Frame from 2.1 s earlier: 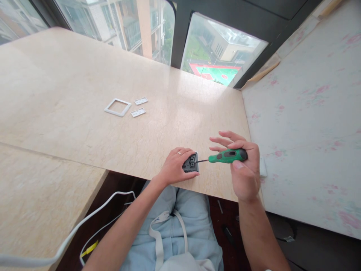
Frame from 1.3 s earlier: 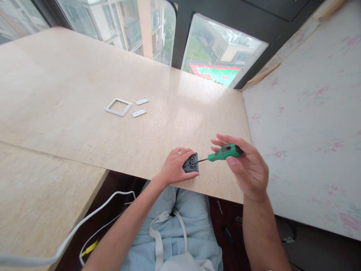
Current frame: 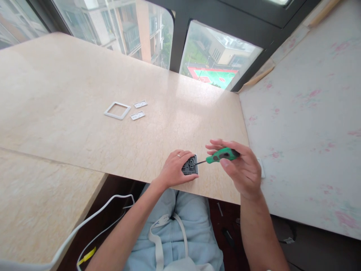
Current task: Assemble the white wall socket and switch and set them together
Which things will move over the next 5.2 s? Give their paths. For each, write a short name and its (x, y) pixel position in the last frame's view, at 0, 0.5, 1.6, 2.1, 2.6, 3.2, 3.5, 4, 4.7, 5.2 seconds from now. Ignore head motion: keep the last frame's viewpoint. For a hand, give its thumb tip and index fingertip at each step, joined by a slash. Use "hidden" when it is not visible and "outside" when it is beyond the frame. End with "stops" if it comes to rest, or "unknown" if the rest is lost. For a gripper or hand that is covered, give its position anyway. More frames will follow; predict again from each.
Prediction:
green-handled screwdriver: (218, 157) (222, 157) (218, 157) (217, 157) (215, 156) (216, 159) (216, 157) (215, 158) (217, 158) (235, 157)
left hand: (198, 177)/(196, 156) (197, 175)/(196, 156) (197, 175)/(195, 156) (197, 176)/(195, 156) (197, 176)/(196, 156) (198, 176)/(195, 157) (198, 176)/(195, 156) (198, 176)/(196, 156) (198, 177)/(196, 157) (190, 164)/(186, 146)
right hand: (222, 162)/(225, 144) (230, 161)/(227, 140) (218, 162)/(223, 145) (213, 161)/(224, 144) (223, 161)/(228, 146) (227, 162)/(225, 144) (212, 161)/(223, 145) (227, 163)/(221, 141) (216, 162)/(226, 149) (247, 152)/(260, 140)

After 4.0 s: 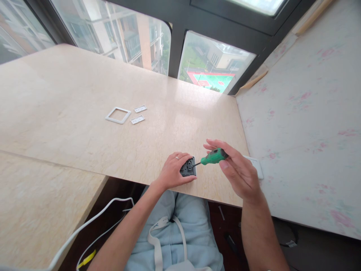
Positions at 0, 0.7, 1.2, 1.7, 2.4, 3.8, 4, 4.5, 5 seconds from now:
green-handled screwdriver: (209, 159) (212, 159) (228, 158) (218, 166) (206, 167) (166, 146) stops
left hand: (196, 178)/(194, 158) (196, 178)/(194, 158) (187, 165)/(184, 148) (184, 180)/(177, 150) (183, 179)/(178, 151) (171, 146)/(162, 134) (172, 144)/(163, 133) (172, 145)/(164, 135) (173, 146)/(166, 136)
right hand: (221, 163)/(215, 143) (212, 163)/(220, 150) (240, 153)/(251, 141) (219, 147)/(217, 144) (206, 148)/(203, 148) (181, 172)/(179, 165) (182, 173)/(178, 166) (183, 171)/(178, 167) (182, 173)/(180, 159)

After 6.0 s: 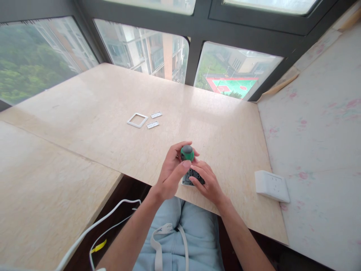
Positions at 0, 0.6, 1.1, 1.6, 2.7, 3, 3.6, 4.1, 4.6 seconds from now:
green-handled screwdriver: (187, 156) (188, 153) (190, 153) (190, 159) (190, 161) (192, 159) (195, 157) (192, 157) (194, 159)
left hand: (189, 162)/(191, 144) (187, 148)/(193, 144) (196, 149)/(197, 147) (196, 147)/(197, 152) (187, 153)/(199, 155) (192, 162)/(196, 158) (189, 154)/(199, 148) (183, 139)/(200, 157) (189, 145)/(201, 156)
right hand: (191, 178)/(189, 167) (186, 185)/(188, 167) stops

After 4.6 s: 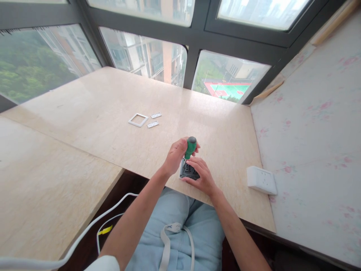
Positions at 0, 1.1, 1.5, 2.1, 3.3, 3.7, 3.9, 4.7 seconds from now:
green-handled screwdriver: (190, 151) (192, 158) (191, 156) (190, 158) (185, 151) (185, 152) (187, 152) (189, 150)
left hand: (185, 138)/(196, 149) (188, 139)/(201, 159) (187, 138)/(200, 158) (185, 139)/(200, 160) (179, 138)/(190, 151) (180, 138)/(190, 153) (183, 138)/(191, 152) (197, 154)/(188, 144)

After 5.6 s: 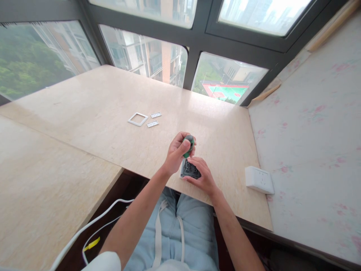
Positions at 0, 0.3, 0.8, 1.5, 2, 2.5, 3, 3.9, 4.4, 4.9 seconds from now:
left hand: (189, 140)/(190, 142) (184, 136)/(193, 142) (178, 132)/(191, 141) (190, 144)/(187, 141) (184, 135)/(198, 140) (192, 146)/(198, 146) (181, 134)/(195, 141) (187, 135)/(197, 136) (194, 147)/(194, 144) (189, 135)/(199, 140)

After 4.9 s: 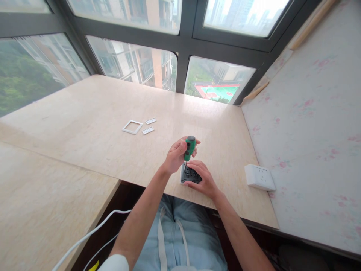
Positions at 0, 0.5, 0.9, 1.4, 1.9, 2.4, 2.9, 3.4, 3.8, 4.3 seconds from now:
green-handled screwdriver: (190, 151) (192, 152) (191, 155) (190, 153) (163, 151) (171, 156) (175, 149) (174, 153) stops
white switch box with dark exposed face: (191, 174) (190, 174) (190, 174) (190, 175) (190, 173) (192, 169) stops
left hand: (185, 141)/(196, 145) (194, 156)/(192, 147) (186, 148)/(196, 150) (187, 146)/(196, 150) (169, 141)/(164, 139) (175, 155)/(171, 144) (174, 157)/(177, 144) (174, 158)/(177, 147) stops
right hand: (185, 183)/(186, 166) (185, 183)/(186, 166) (185, 183)/(186, 166) (185, 183)/(186, 166) (185, 183)/(186, 165) (188, 179)/(197, 159) (184, 174)/(206, 163) (184, 167)/(204, 158) (184, 166)/(204, 158) (184, 169)/(205, 160)

